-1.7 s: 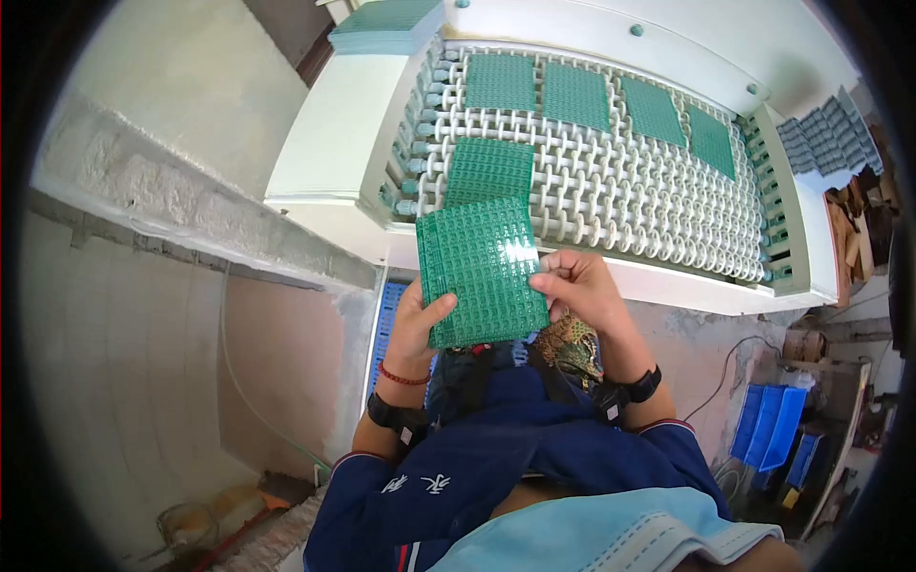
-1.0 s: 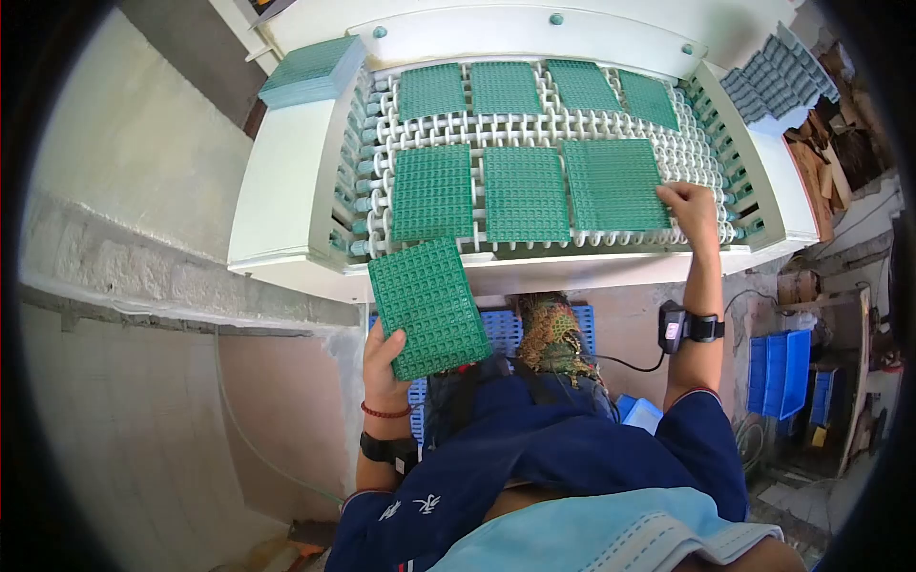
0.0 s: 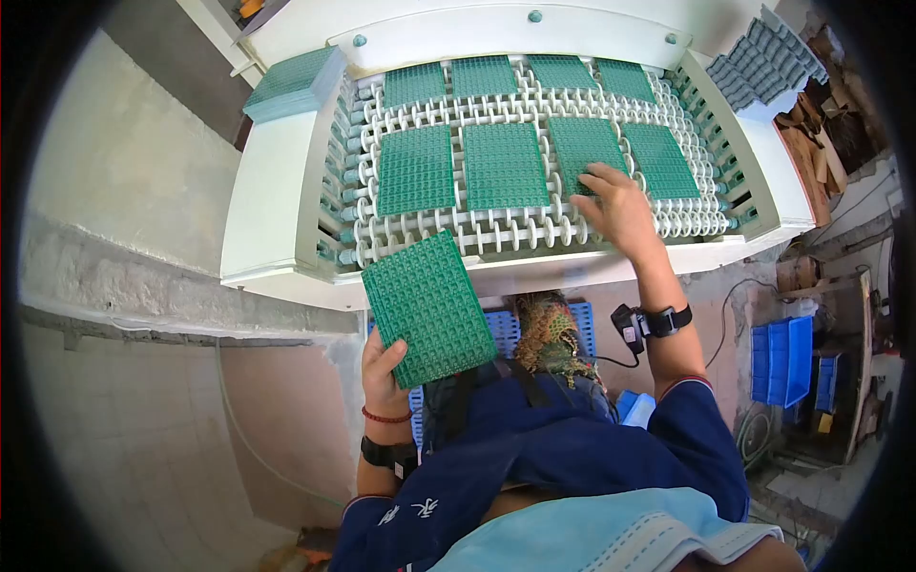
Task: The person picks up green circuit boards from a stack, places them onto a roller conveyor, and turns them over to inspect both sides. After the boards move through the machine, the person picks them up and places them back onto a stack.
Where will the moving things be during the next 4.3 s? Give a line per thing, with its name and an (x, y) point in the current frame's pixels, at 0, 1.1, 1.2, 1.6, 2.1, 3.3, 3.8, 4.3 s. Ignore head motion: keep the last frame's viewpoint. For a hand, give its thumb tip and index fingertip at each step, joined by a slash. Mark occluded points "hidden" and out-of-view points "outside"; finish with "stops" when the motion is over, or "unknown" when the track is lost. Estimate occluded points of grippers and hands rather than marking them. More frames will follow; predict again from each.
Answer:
stack of green circuit boards: (428, 309) (418, 317) (414, 309) (405, 331) (424, 304) (449, 293) (438, 300) (438, 285)
green circuit board: (587, 153) (548, 127) stops
green circuit board: hidden (450, 267) (482, 227) (397, 231) (415, 102) stops
green circuit board: hidden hidden hidden hidden (507, 204) (502, 167) (496, 154) (490, 91)
green circuit board: hidden hidden hidden hidden hidden (593, 162) (563, 93) (563, 93)
left hand: (400, 341)/(406, 307) (396, 326)/(408, 296) (370, 340)/(394, 306) (366, 367)/(382, 324) (395, 333)/(400, 299) (414, 318)/(424, 285) (406, 327)/(413, 294) (414, 309)/(419, 279)
right hand: (578, 200)/(585, 177) (515, 277)/(515, 283) (545, 245)/(544, 253) (455, 239)/(460, 244) (550, 229)/(568, 219) (628, 201)/(635, 190) (523, 195)/(523, 184) (498, 293)/(501, 298)

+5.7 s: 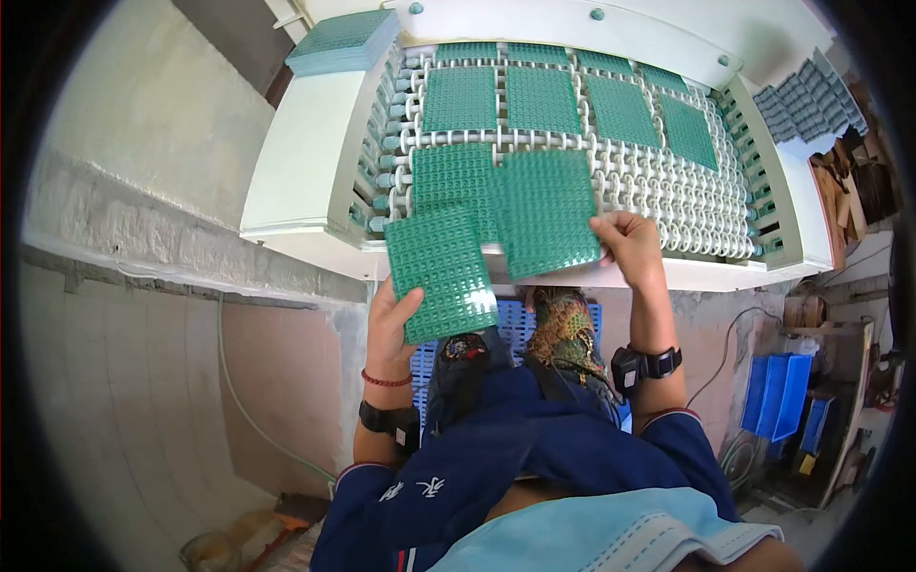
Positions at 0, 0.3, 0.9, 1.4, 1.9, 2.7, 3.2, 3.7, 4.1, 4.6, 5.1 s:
stack of green circuit boards: (441, 273) (432, 278) (462, 280) (450, 285) (468, 276) hidden hidden hidden hidden hidden hidden
green circuit board: (544, 213) (562, 202) (568, 184) (565, 152) (586, 116) stops
green circuit board: (550, 210) (635, 198) (647, 178) (613, 102) stops
green circuit board: (552, 210) (642, 197) (695, 140) stops
green circuit board: hidden hidden hidden hidden hidden (453, 218) (458, 195) (437, 166) stops
green circuit board: hidden hidden hidden hidden hidden (563, 223) (560, 206) (557, 185) (533, 153) stops
green circuit board: hidden hidden hidden hidden hidden (567, 224) (645, 220) (628, 188) stops
left hand: (420, 291)/(424, 261) (408, 297)/(413, 268) (437, 296)/(444, 267) (418, 305)/(427, 274) (428, 308)/(447, 272) (435, 227)/(412, 194) (502, 258)/(497, 212) (412, 259)/(397, 211) (308, 175)/(285, 143) (315, 172)/(281, 145) (315, 175)/(280, 148)
right hand: (593, 220)/(593, 229) (679, 217)/(679, 226) (615, 234)/(631, 207) (568, 202)/(580, 183) (581, 204)/(585, 191) (623, 253)/(619, 258) (680, 253)/(685, 252) (557, 237)/(582, 211) (498, 174)/(524, 100) (345, 63)/outside (370, 66)/(389, 8)

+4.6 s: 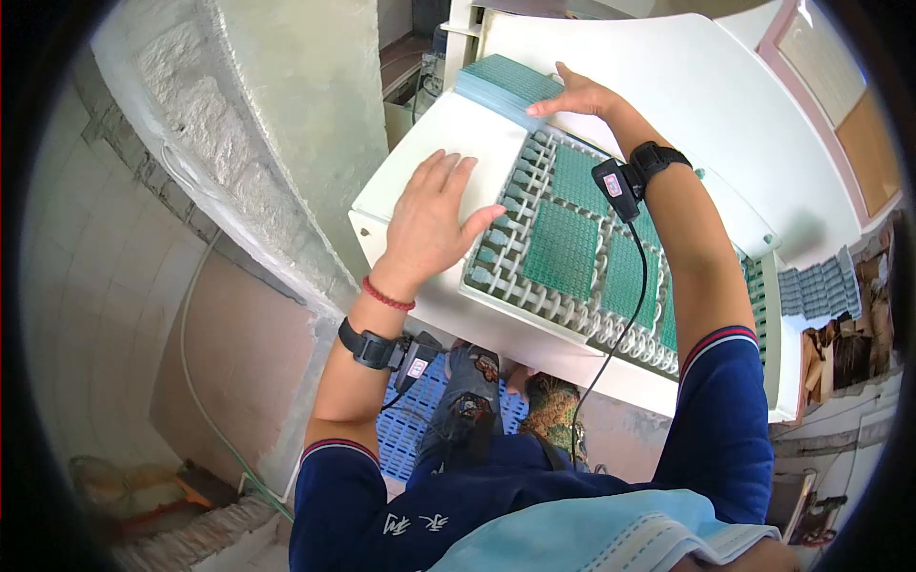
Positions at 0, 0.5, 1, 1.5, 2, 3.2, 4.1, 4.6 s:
stack of green circuit boards: (512, 77) (516, 91) (583, 177) (601, 328) (592, 341) (529, 391) (525, 364) (542, 368)
green circuit board: hidden hidden hidden hidden (734, 300) (763, 295) stops
green circuit board: hidden hidden hidden hidden hidden (592, 282) (635, 225) (635, 225)
green circuit board: hidden hidden hidden hidden hidden hidden (656, 297) (685, 244)
green circuit board: hidden hidden hidden hidden hidden hidden (677, 307) (725, 275)
green circuit board: hidden hidden hidden hidden hidden hidden (681, 309) (729, 338)
left hand: (492, 208)/(470, 162) (491, 211)/(465, 163) (544, 310)/(529, 253) (586, 342)/(595, 317) (569, 349)/(579, 324) (495, 402)/(508, 377) (508, 376)/(513, 353) (509, 378)/(529, 356)
right hand: (530, 118)/(559, 68) (544, 133)/(569, 88) (609, 250)/(626, 187) (626, 368)/(629, 352) (741, 329)/(739, 332) (599, 292)/(589, 296) (681, 322)/(678, 332) (744, 353)/(747, 353)

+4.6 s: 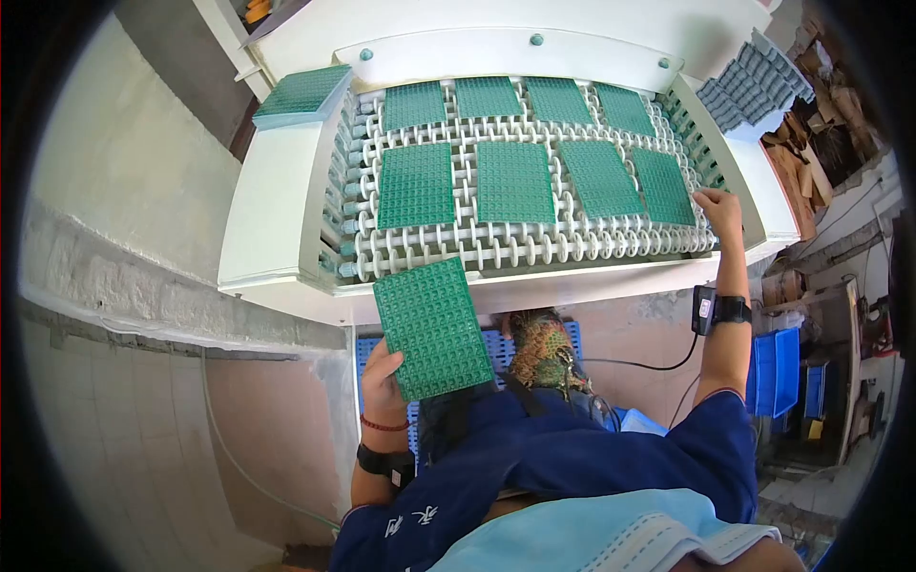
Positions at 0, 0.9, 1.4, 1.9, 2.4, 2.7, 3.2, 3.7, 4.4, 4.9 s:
stack of green circuit boards: (432, 327) (437, 320) (402, 336) (393, 351) (463, 297) (452, 304) (452, 315) (447, 315) (452, 290) hidden
green circuit board: (663, 186) (628, 145) stops
green circuit board: hidden hidden (517, 251) (421, 235) (409, 118) stops
green circuit board: hidden hidden (520, 251) (448, 233) (483, 116) stops
green circuit board: hidden hidden hidden hidden hidden (584, 218) (592, 199) (590, 180) (574, 144) (574, 144)
green circuit board: hidden hidden hidden hidden hidden (589, 216) (667, 200) (637, 141) stops
left hand: (395, 355)/(415, 322) (413, 351)/(422, 320) (368, 368)/(386, 332) (358, 386)/(374, 350) (442, 325)/(446, 295) (437, 326)/(442, 300) (412, 345)/(434, 316) (413, 346)/(430, 318) (431, 312)/(438, 294) (397, 268)/(369, 246)
right hand: (695, 194)/(701, 192) (521, 292)/(521, 285) (554, 269)/(552, 274) (487, 240)/(487, 244) (522, 289)/(522, 290) (626, 222)/(625, 228) (696, 210)/(701, 209) (583, 220)/(608, 195) (511, 312)/(511, 315) (558, 277)/(559, 288)

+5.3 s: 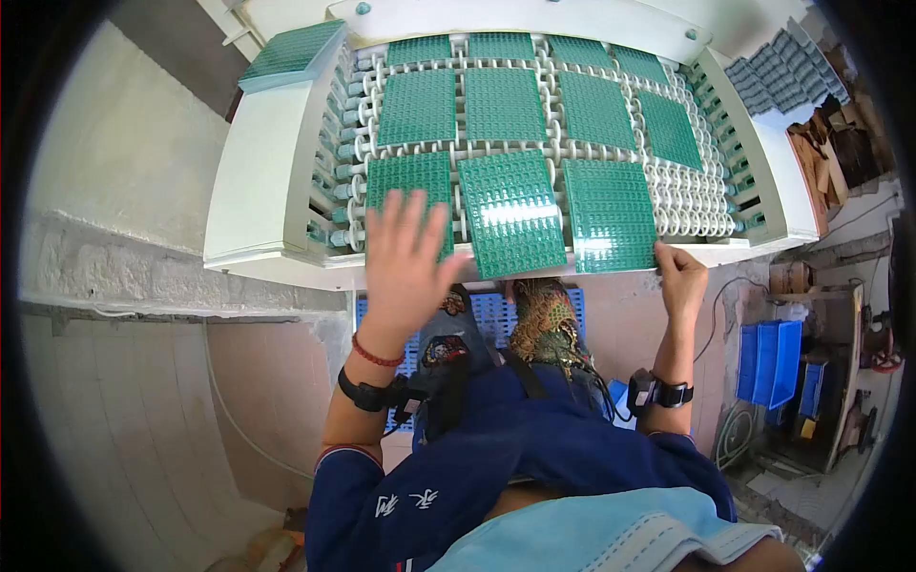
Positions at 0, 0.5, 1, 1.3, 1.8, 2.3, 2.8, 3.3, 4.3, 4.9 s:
green circuit board: (409, 197) (400, 167) stops
green circuit board: (511, 213) (516, 196) (517, 179) (495, 79) stops
green circuit board: (608, 214) (607, 200) (617, 181) (582, 98) stops
green circuit board: (613, 216) (693, 212) (662, 76) stops
stack of green circuit boards: hidden hidden hidden hidden (256, 71) (271, 59) (261, 51) (261, 147) (255, 191) (255, 191)
green circuit board: hidden hidden hidden hidden hidden hidden hidden hidden (421, 230) (456, 256)
green circuit board: hidden hidden hidden hidden hidden hidden hidden hidden (427, 222) (464, 251)
left hand: (460, 254)/(443, 208) (497, 257)/(520, 225) (497, 243)/(514, 204) (411, 265)/(407, 206) (297, 209)/(256, 171) (295, 208)/(256, 173) (294, 210)/(259, 176) (324, 269)/(308, 261) (434, 297)/(443, 242) (422, 279)/(448, 259)
right hand: (661, 247)/(659, 252) (719, 243)/(729, 247) (593, 234)/(616, 204) (581, 224)/(602, 183) (312, 95)/(344, 16) (301, 75)/(315, 16) (312, 67)/outside (302, 189)/(317, 94) (455, 311)/(499, 216) (521, 267)/(516, 262)

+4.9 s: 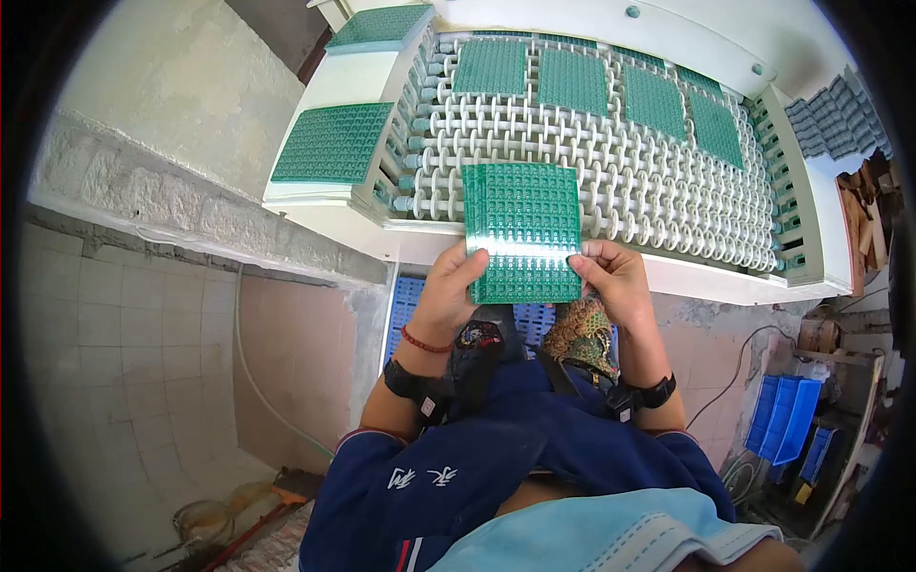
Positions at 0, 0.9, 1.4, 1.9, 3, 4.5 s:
green circuit board: (520, 232) (499, 161) (503, 142) (506, 118) stops
green circuit board: hidden (620, 175) (631, 142) stops
green circuit board: hidden (626, 174) (706, 162) stops
green circuit board: hidden (618, 172) (741, 198) (735, 156) stops
green circuit board: (524, 233) (613, 172) (737, 199) (730, 226) (659, 224) (596, 163)
green circuit board: hidden hidden hidden hidden (407, 151) (481, 152)
left hand: (481, 251)/(508, 238) (497, 173)/(468, 132) (503, 191)/(488, 153) (503, 205)/(497, 171) (389, 212)/(405, 183) (458, 288)/(448, 264)
right hand: (574, 258)/(570, 254) (644, 180)/(653, 201) (761, 208)/(763, 217) (756, 258)/(752, 253) (694, 251)/(688, 247) (333, 198)/(349, 108)

